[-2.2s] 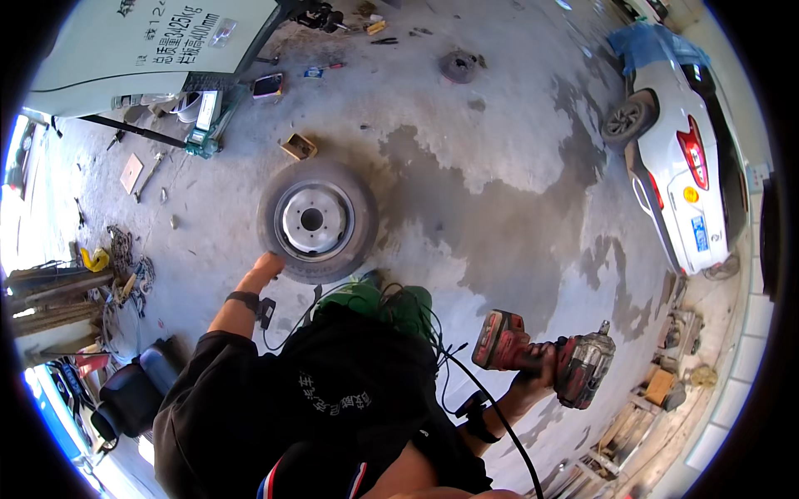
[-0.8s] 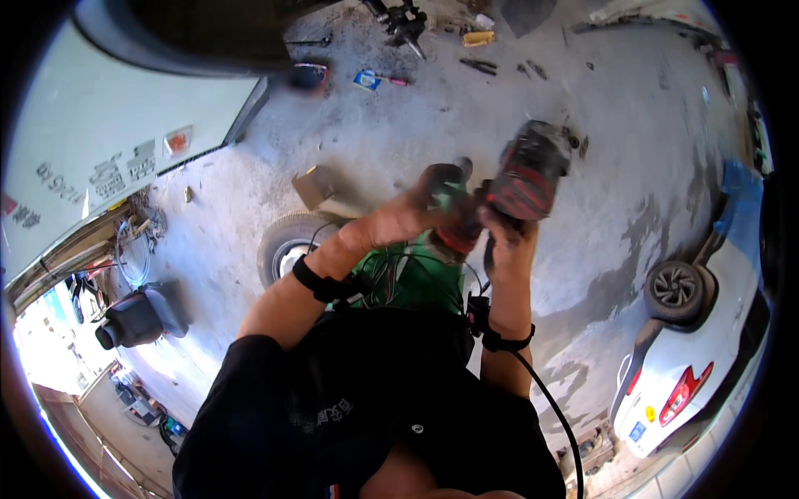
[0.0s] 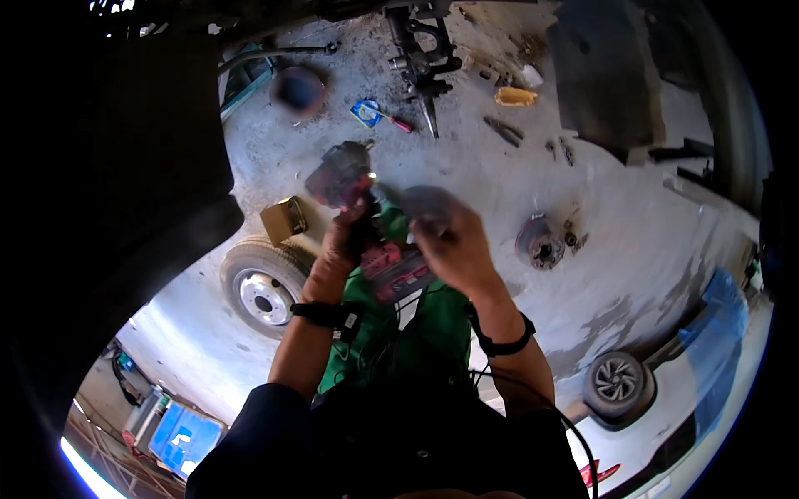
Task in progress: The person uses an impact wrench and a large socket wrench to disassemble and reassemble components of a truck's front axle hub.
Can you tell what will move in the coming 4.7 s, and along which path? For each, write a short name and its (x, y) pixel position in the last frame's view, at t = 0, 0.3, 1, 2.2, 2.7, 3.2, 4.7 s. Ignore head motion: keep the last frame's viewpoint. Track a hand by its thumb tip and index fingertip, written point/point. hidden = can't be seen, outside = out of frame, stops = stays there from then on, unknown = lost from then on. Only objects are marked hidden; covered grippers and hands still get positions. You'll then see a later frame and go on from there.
red and black cordless impact wrench: (362, 218) (340, 149) (356, 91) (362, 85) (363, 87) stops
left hand: (361, 206)/(371, 197) (341, 138)/(346, 134) (362, 92)/(365, 86) (370, 91)/(373, 80) (371, 93)/(371, 87) (374, 91)/(377, 85) (375, 89)/(377, 82)
right hand: (419, 226)/(415, 197) (461, 60)/(458, 59) (419, 27)/(421, 29) (419, 28)/(421, 31) (419, 27)/(422, 33) (420, 29)/(424, 27) (419, 27)/(424, 25)

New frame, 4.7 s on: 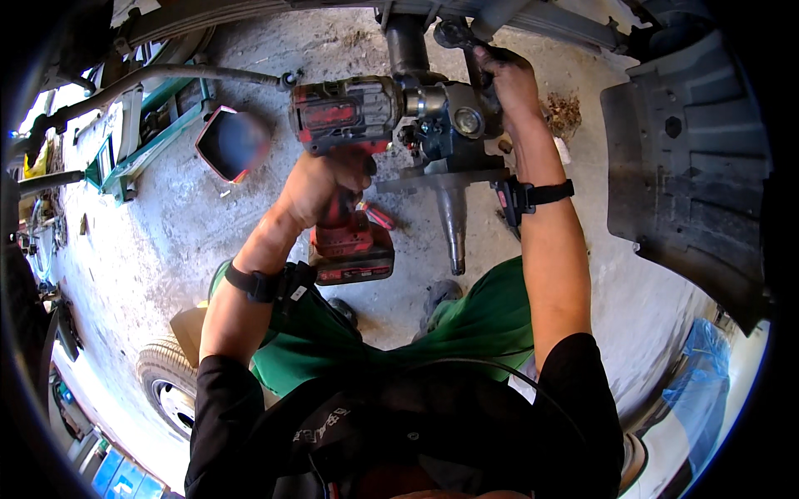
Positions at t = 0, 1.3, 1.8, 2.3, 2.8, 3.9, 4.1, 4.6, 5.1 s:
left hand: (362, 180)/(369, 163) (362, 182)/(369, 168) (356, 178)/(363, 167) (362, 181)/(373, 158) (365, 178)/(376, 163) (365, 177)/(374, 163) (366, 177)/(375, 164) (363, 177)/(378, 149) (363, 176)/(373, 162)

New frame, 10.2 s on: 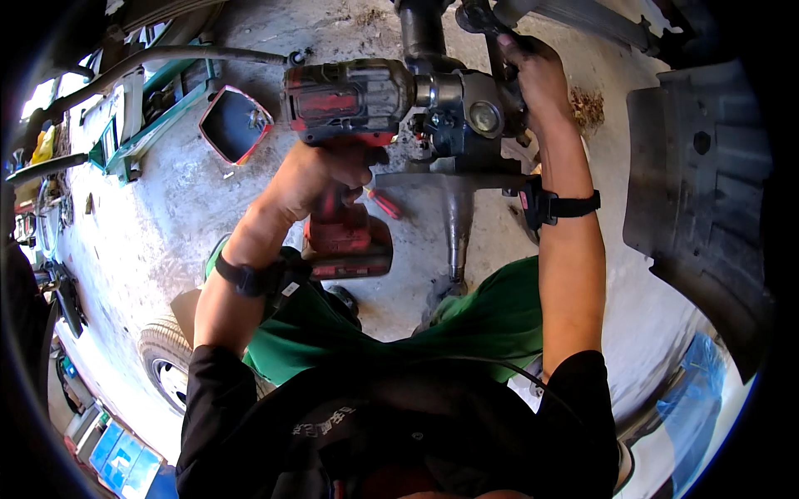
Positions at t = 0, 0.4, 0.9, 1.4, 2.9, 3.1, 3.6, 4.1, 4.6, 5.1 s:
red and black cordless impact wrench: (346, 155) (346, 147) (343, 146) (345, 155) (326, 183) (294, 174) (325, 203) (334, 220) (317, 202) (306, 193)
large silver socket: (438, 91) (438, 90) (435, 87) (432, 88) (398, 93) (360, 59) (533, 94) (581, 133) (603, 122) (529, 126)
left hand: (361, 180)/(378, 150) (363, 179)/(379, 148) (365, 174)/(374, 152) (362, 180)/(378, 156) (332, 188)/(351, 170) (295, 183)/(318, 157) (323, 177)/(324, 177) (352, 204)/(345, 209) (328, 203)/(319, 195) (321, 200)/(313, 186)
right hand: (501, 37)/(499, 43) (502, 37)/(500, 48) (499, 37)/(498, 44) (501, 32)/(498, 42) (396, 107)/(407, 79) (361, 89)/(397, 64) (569, 82)/(555, 62) (617, 129)/(590, 107) (627, 125)/(607, 104) (543, 131)/(539, 116)

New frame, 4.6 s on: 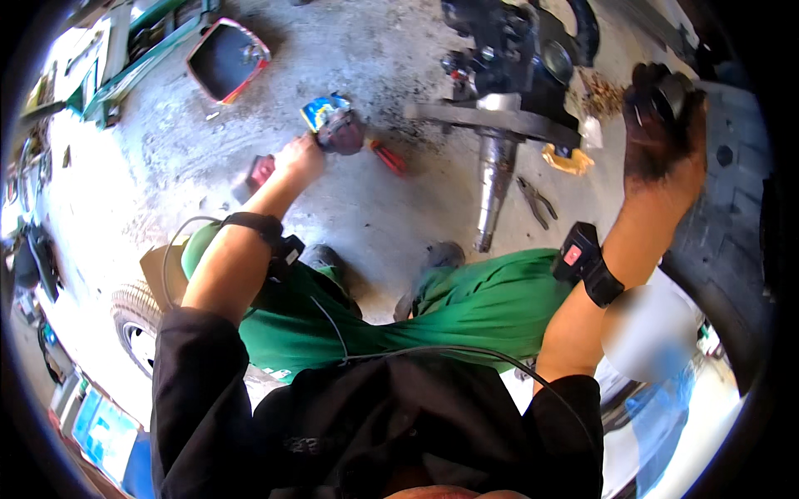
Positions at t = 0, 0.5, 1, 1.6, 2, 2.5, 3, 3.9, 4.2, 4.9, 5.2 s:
red and black cordless impact wrench: (306, 150) (303, 140) (315, 155) (319, 175) (345, 164) stops
large silver socket: (672, 96) (577, 55) (633, 128) (622, 106) (606, 97) (605, 95) (599, 88) (586, 102) (584, 152) (462, 21) (475, 22)
left hand: (320, 151)/(309, 141) (311, 147)/(304, 131) (315, 167)/(309, 147) (327, 174)/(321, 164) (331, 172)/(328, 170) (328, 154)/(326, 151) (325, 157)/(327, 151) outside (630, 202)/(682, 96) (480, 6)/(459, 10) (497, 7)/(469, 8)
right hand: (696, 107)/(676, 80) (626, 83)/(616, 69) (680, 146)/(659, 117) (659, 111)/(630, 83) (630, 90)/(601, 68) (614, 84)/(587, 65) (599, 80)/(576, 65) (614, 101)/(612, 53) (632, 201)/(619, 59) (624, 84)/(605, 92) (609, 83)/(586, 80)

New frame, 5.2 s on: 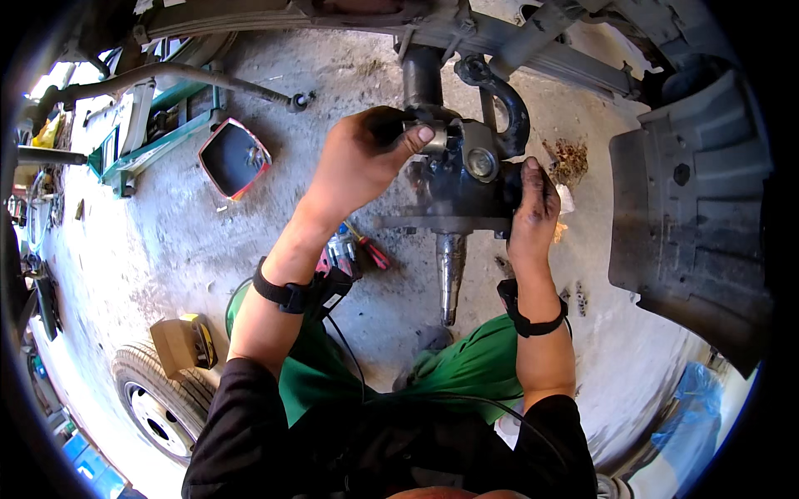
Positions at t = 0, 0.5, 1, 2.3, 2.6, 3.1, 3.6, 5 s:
large silver socket: (426, 137) (434, 133) (469, 138) (440, 131) (440, 131) (440, 131) (440, 131) hidden
left hand: (430, 132)/(416, 131) (441, 149)/(432, 114) (452, 171)/(439, 122) (357, 138)/(374, 128) (329, 127)/(354, 118) (294, 118)/(310, 117) (312, 177)/(339, 170) unknown
right hand: (535, 164)/(519, 165) (527, 175)/(523, 159) (546, 185)/(539, 166) (526, 168)/(512, 163) (528, 179)/(525, 160) (521, 182)/(524, 154) (578, 219)/(559, 235) unknown

